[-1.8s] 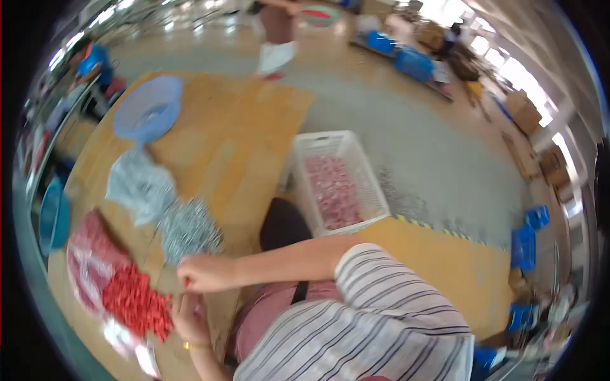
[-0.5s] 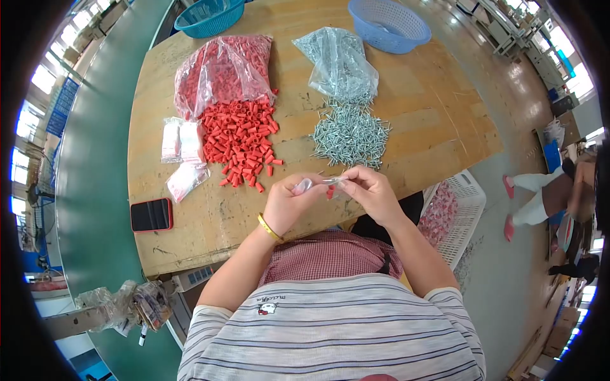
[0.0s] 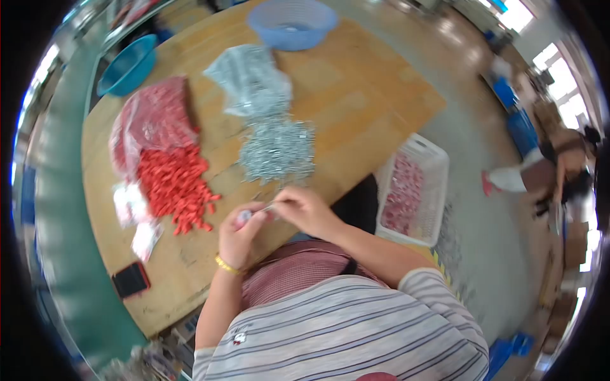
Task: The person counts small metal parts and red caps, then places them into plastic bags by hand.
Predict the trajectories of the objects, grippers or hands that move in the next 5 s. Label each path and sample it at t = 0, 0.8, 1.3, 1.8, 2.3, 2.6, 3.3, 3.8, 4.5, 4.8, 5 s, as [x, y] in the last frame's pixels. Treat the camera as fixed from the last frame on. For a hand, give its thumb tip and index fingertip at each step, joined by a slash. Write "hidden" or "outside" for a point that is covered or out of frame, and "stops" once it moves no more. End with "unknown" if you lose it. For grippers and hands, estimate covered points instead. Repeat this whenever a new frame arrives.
bundle of empty clear zip bags: [245, 216] [263, 212] [262, 215] [256, 219] [257, 218] [252, 220] [248, 223] stops
small clear zip bag: hidden hidden hidden [285, 214] [282, 220] [279, 222] [277, 231] [281, 219] [264, 215] [269, 214] [269, 215]
left hand: [259, 215]/[261, 212] [276, 207]/[276, 201] [281, 212]/[283, 203] [273, 212]/[273, 216] [271, 217]/[273, 214] [263, 221]/[266, 218] stops
right hand: [274, 207]/[276, 209] [445, 185]/[448, 186] [280, 227]/[279, 216] [291, 215]/[293, 209] [276, 214]/[274, 210] [272, 214]/[271, 213] [282, 215]/[279, 214] [282, 206]/[283, 201] [272, 215]/[270, 214] [273, 217]/[275, 211] [274, 218]/[277, 215]

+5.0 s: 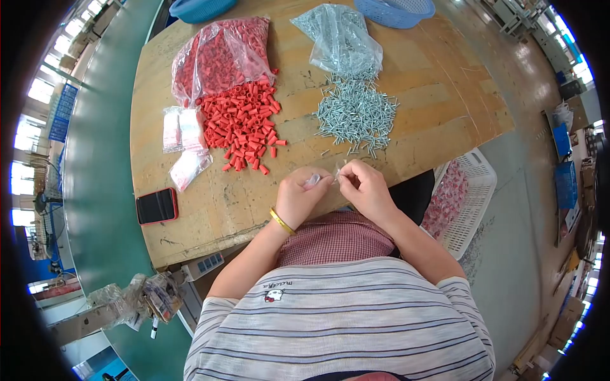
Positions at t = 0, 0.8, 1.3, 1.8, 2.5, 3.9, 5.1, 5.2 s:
bundle of empty clear zip bags: [312, 180] [319, 181] [321, 182] [314, 187] [307, 184] [289, 190] [312, 181] [310, 181]
small clear zip bag: [336, 176] [334, 180] [339, 179] [333, 176] [324, 174] [300, 178] [320, 174] [318, 174]
pinch of small metal screws: hidden hidden hidden hidden [340, 140] [293, 170] hidden hidden
left hand: [328, 181]/[327, 179] [329, 181]/[328, 175] [328, 181]/[329, 172] [326, 185]/[324, 178] [317, 182]/[316, 178] [292, 188]/[292, 182] [310, 183]/[313, 173] [308, 182]/[314, 171]
right hand: [341, 180]/[344, 178] [337, 181]/[340, 178] [343, 176]/[345, 178] [353, 169]/[352, 162] [345, 146]/[346, 142] [299, 164]/[290, 157] [329, 172]/[322, 162] [332, 173]/[325, 164]

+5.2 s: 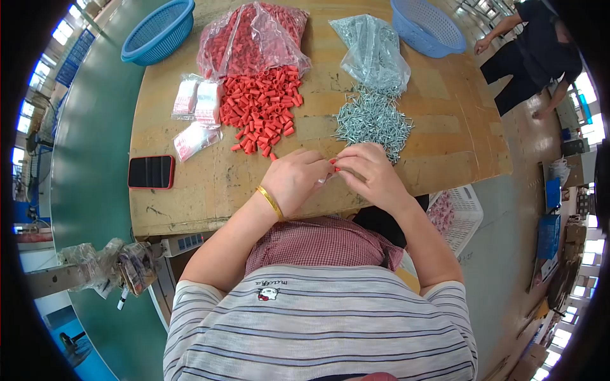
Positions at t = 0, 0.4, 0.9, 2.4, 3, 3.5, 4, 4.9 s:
bundle of empty clear zip bags: [323, 179] [314, 175] [315, 170] [346, 184] [345, 155] [349, 158] [337, 147] [333, 149]
small clear zip bag: [333, 174] [337, 167] [347, 180] hidden hidden hidden hidden hidden
small clear zip bag: hidden hidden hidden hidden [346, 171] [357, 164] [360, 152] [350, 172]
pinch of red caps: [335, 166] [337, 173] [347, 188] hidden hidden hidden hidden hidden
left hand: [320, 180]/[329, 170] [323, 175]/[330, 166] [331, 175]/[331, 173] [360, 187]/[363, 186] [353, 156]/[360, 151] [360, 167]/[362, 161] [354, 155]/[357, 151] [346, 160]/[342, 156]
right hand: [345, 176]/[341, 167] [345, 170]/[344, 154] [357, 174]/[355, 176] [362, 204]/[365, 192] [348, 175]/[350, 157] [365, 168]/[362, 161] [365, 163]/[363, 162] [360, 165]/[358, 161]

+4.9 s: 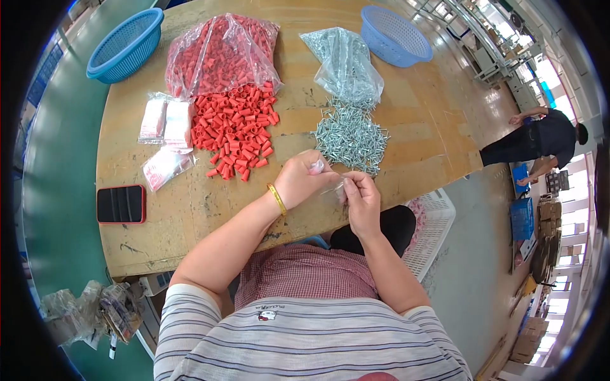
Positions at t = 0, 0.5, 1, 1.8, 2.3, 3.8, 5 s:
bundle of empty clear zip bags: [316, 168] [318, 175] [318, 171] [322, 173] [328, 184] [329, 190] [335, 199]
small clear zip bag: [336, 190] [338, 192] [342, 176] [339, 183] [345, 186] [341, 185] [345, 199]
left hand: [331, 178]/[326, 174] [328, 181]/[326, 176] [333, 178]/[328, 174] [330, 178]/[330, 171] [334, 191]/[336, 183] [326, 190]/[331, 184] [335, 199]/[337, 194]
right hand: [346, 181]/[343, 178] [345, 180]/[345, 174] [341, 179]/[341, 179] [344, 184]/[343, 185] [366, 175]/[369, 166] [350, 179]/[348, 173] [269, 155]/[266, 148]

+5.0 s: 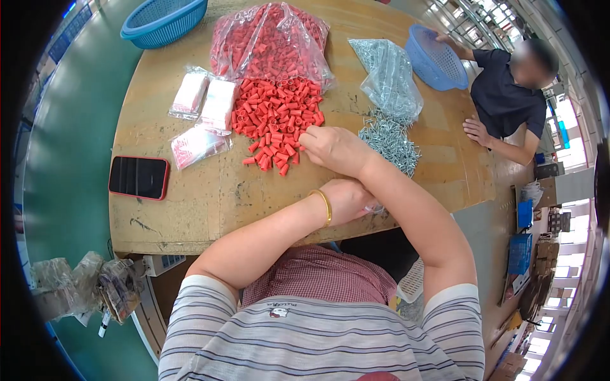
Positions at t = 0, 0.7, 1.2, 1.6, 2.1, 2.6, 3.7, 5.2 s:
bundle of empty clear zip bags: [369, 208] [365, 192] [365, 193] [358, 174] [362, 187] [366, 185] [365, 178] [363, 175]
small clear zip bag: [378, 210] [376, 191] [376, 189] [374, 178] [380, 187] [383, 193] [383, 197] hidden
pinch of red caps: [301, 148] [385, 178] [379, 179] [375, 180] [406, 185] [384, 196] [378, 203] hidden
left hand: [369, 208]/[371, 203] [365, 194]/[371, 189] [361, 193]/[373, 187] [369, 177]/[372, 172] [372, 190]/[377, 184] [378, 189]/[385, 181] [384, 187]/[383, 188] [377, 183]/[373, 182]
right hand: [311, 153]/[310, 146] [382, 183]/[385, 175] [389, 194]/[384, 181] [382, 189]/[380, 185] [404, 189]/[411, 182] [391, 195]/[387, 188] [397, 192]/[393, 192] [390, 199]/[390, 198]

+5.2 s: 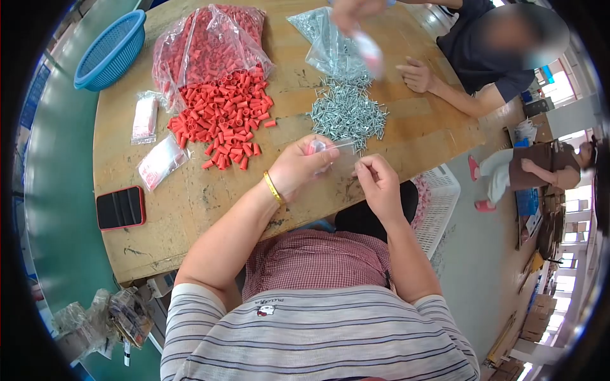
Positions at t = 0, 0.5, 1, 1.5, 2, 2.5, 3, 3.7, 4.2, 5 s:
bundle of empty clear zip bags: [317, 148] [318, 150] [318, 150] [319, 153] [324, 160] [329, 170] [324, 166] [323, 163] [325, 166] [327, 168]
small clear zip bag: [344, 155] [348, 167] [343, 171] [343, 164] [342, 163] [341, 168] [344, 167] [338, 161] [340, 162] [341, 165]
left hand: [335, 152]/[331, 152] [339, 156]/[345, 150] [338, 162]/[335, 161] [335, 160]/[331, 157] [337, 164]/[333, 157] [327, 168]/[338, 158] [329, 166]/[327, 161] [321, 163]/[325, 158] [324, 166]/[326, 161] [324, 168]/[327, 163]
right hand: [356, 166]/[357, 164] [358, 155]/[355, 155] [353, 159]/[349, 152] [355, 159]/[357, 152] [346, 164]/[348, 162] [349, 163]/[347, 165] [373, 156]/[372, 154] [360, 138]/[359, 134] stops

